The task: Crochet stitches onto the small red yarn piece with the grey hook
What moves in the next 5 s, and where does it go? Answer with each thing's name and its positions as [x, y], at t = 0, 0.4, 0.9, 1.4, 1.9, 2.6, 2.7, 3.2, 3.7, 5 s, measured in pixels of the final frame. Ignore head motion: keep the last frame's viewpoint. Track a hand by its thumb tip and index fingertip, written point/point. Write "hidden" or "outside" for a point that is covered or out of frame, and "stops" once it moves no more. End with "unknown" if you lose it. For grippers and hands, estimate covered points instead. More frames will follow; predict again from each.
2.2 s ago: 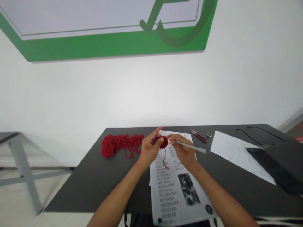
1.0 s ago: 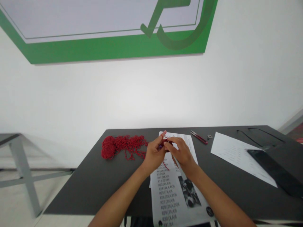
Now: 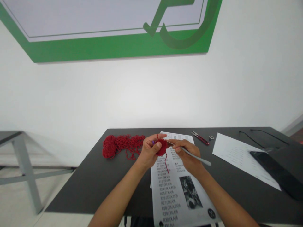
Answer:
small red crochet piece: [162, 147] [161, 148] [159, 147] [164, 148] [163, 149] [166, 151] [166, 150] [166, 146] [168, 146] [169, 144]
grey crochet hook: [190, 154] [189, 153] [188, 151] [184, 147] [187, 148] [187, 150] [187, 151] [186, 154] [190, 151] [193, 151]
left hand: [161, 144]/[165, 137] [158, 143]/[163, 140] [156, 142]/[161, 141] [166, 147]/[169, 141] [163, 147]/[167, 140] [171, 149]/[172, 144] [172, 149]/[172, 142] [168, 143]/[169, 133] [168, 143]/[170, 133] [173, 148]/[171, 132]
right hand: [174, 148]/[172, 148] [177, 148]/[174, 150] [176, 146]/[174, 149] [179, 139]/[177, 145] [180, 141]/[178, 147] [173, 148]/[173, 147] [172, 147]/[172, 146] [167, 146]/[171, 145] [170, 143]/[174, 144] [174, 141]/[177, 143]

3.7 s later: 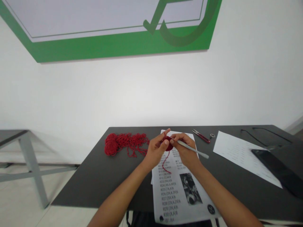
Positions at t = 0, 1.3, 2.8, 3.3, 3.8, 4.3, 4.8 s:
small red crochet piece: [169, 143] [170, 142] [171, 147] stops
left hand: [168, 141]/[170, 131] [173, 145]/[171, 129] [169, 142]/[170, 134] [172, 143]/[171, 134] [174, 144]/[172, 135] [176, 145]/[174, 135] [171, 144]/[171, 133]
right hand: [170, 141]/[174, 142] [174, 138]/[177, 141] stops

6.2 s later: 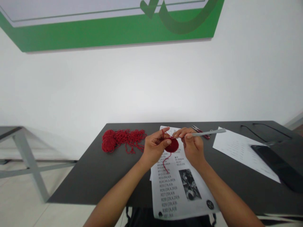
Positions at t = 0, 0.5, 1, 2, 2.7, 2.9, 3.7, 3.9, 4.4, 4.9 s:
small red crochet piece: [172, 145] [172, 144] [170, 142] [161, 135] [166, 138] [167, 138] [165, 143] [163, 142] [160, 142] [160, 142]
grey crochet hook: [200, 134] [201, 138] [189, 156] [182, 152] [189, 137] [190, 141] [189, 146] stops
left hand: [173, 141]/[170, 129] [171, 140]/[170, 130] [171, 139]/[170, 129] [160, 132]/[164, 133] [165, 135]/[168, 129] [167, 136]/[168, 129] [164, 136]/[167, 127] [162, 136]/[164, 126] [158, 135]/[163, 131] [158, 135]/[163, 130]
right hand: [188, 134]/[181, 138] [183, 136]/[178, 139] [171, 144]/[168, 141] [167, 141]/[165, 141] [178, 132]/[173, 136] [174, 136]/[170, 137] [172, 141]/[171, 142] [173, 142]/[170, 142] [177, 141]/[174, 143] [175, 142]/[173, 142]

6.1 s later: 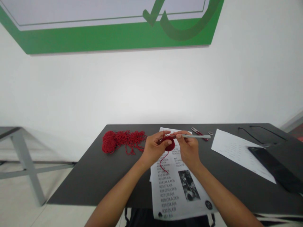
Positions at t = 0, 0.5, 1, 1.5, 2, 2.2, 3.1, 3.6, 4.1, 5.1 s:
small red crochet piece: [169, 144] [169, 144] [166, 143] [169, 141] [164, 141] [160, 136] [167, 142] [167, 141] [163, 143] [161, 142]
grey crochet hook: [190, 136] [194, 139] [189, 153] [188, 157] [187, 149] [181, 152] [189, 139] [185, 154] [188, 150] [187, 145]
left hand: [172, 141]/[170, 133] [171, 141]/[171, 133] [168, 141]/[170, 132] [172, 141]/[171, 129] [165, 137]/[166, 130] [160, 134]/[164, 136] [166, 139]/[169, 131] [168, 137]/[169, 129] [166, 141]/[166, 130] [159, 138]/[164, 132]
right hand: [176, 133]/[174, 135] [177, 136]/[176, 138] [170, 143]/[167, 144] [172, 143]/[168, 140] [169, 141]/[168, 142] [166, 142]/[165, 142] [177, 134]/[173, 137] [170, 139]/[166, 137] [170, 142]/[168, 143] [178, 137]/[174, 142]

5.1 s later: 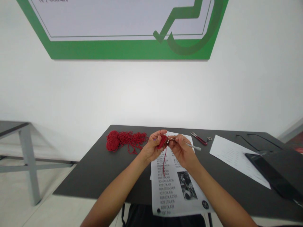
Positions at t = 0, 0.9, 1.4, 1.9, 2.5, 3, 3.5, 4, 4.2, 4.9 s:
grey crochet hook: [187, 144] [193, 145] [194, 149] [184, 158] [189, 154] [181, 153] [180, 154] [188, 142] [188, 145] [185, 154]
left hand: [161, 136]/[166, 133] [170, 140]/[170, 133] [170, 139]/[170, 132] [166, 139]/[171, 131] [171, 138]/[172, 131] [163, 134]/[166, 130] [162, 133]/[164, 130] [167, 139]/[170, 133] [168, 139]/[170, 131] [170, 138]/[170, 133]
right hand: [178, 137]/[175, 142] [176, 138]/[175, 140] [175, 140]/[173, 141] [169, 144]/[166, 142] [172, 142]/[168, 139] [167, 142]/[165, 143] [166, 143]/[163, 137] [176, 137]/[172, 139] [172, 139]/[168, 140] [168, 144]/[167, 145]

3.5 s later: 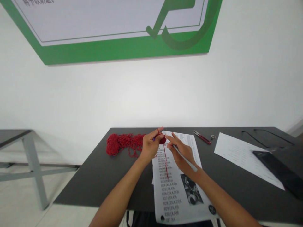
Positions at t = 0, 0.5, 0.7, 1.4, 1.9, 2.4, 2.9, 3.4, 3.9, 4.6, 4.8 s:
small red crochet piece: [162, 139] [168, 144] [168, 144] [165, 148] [164, 147] [161, 146] [168, 144] [170, 143] [171, 144] [174, 147] [174, 146]
grey crochet hook: [183, 156] [190, 143] [190, 147] [187, 158] [192, 154] [192, 151] [190, 147] [188, 153] [192, 150] [201, 142] [201, 144]
left hand: [162, 135]/[165, 132] [168, 141]/[170, 134] [169, 141]/[171, 133] [170, 141]/[171, 134] [167, 143]/[169, 134] [159, 141]/[164, 140] [172, 142]/[171, 133] [169, 138]/[171, 130] [170, 141]/[169, 131] [174, 143]/[173, 134] [173, 143]/[173, 135]
right hand: [168, 145]/[164, 139] [177, 138]/[173, 141] [173, 141]/[169, 142] [169, 147]/[168, 148] [175, 146]/[171, 148] [178, 145]/[175, 148] [178, 139]/[175, 143] [173, 140]/[172, 141] [174, 140]/[176, 139] [182, 138]/[180, 141] [181, 139]/[179, 142]

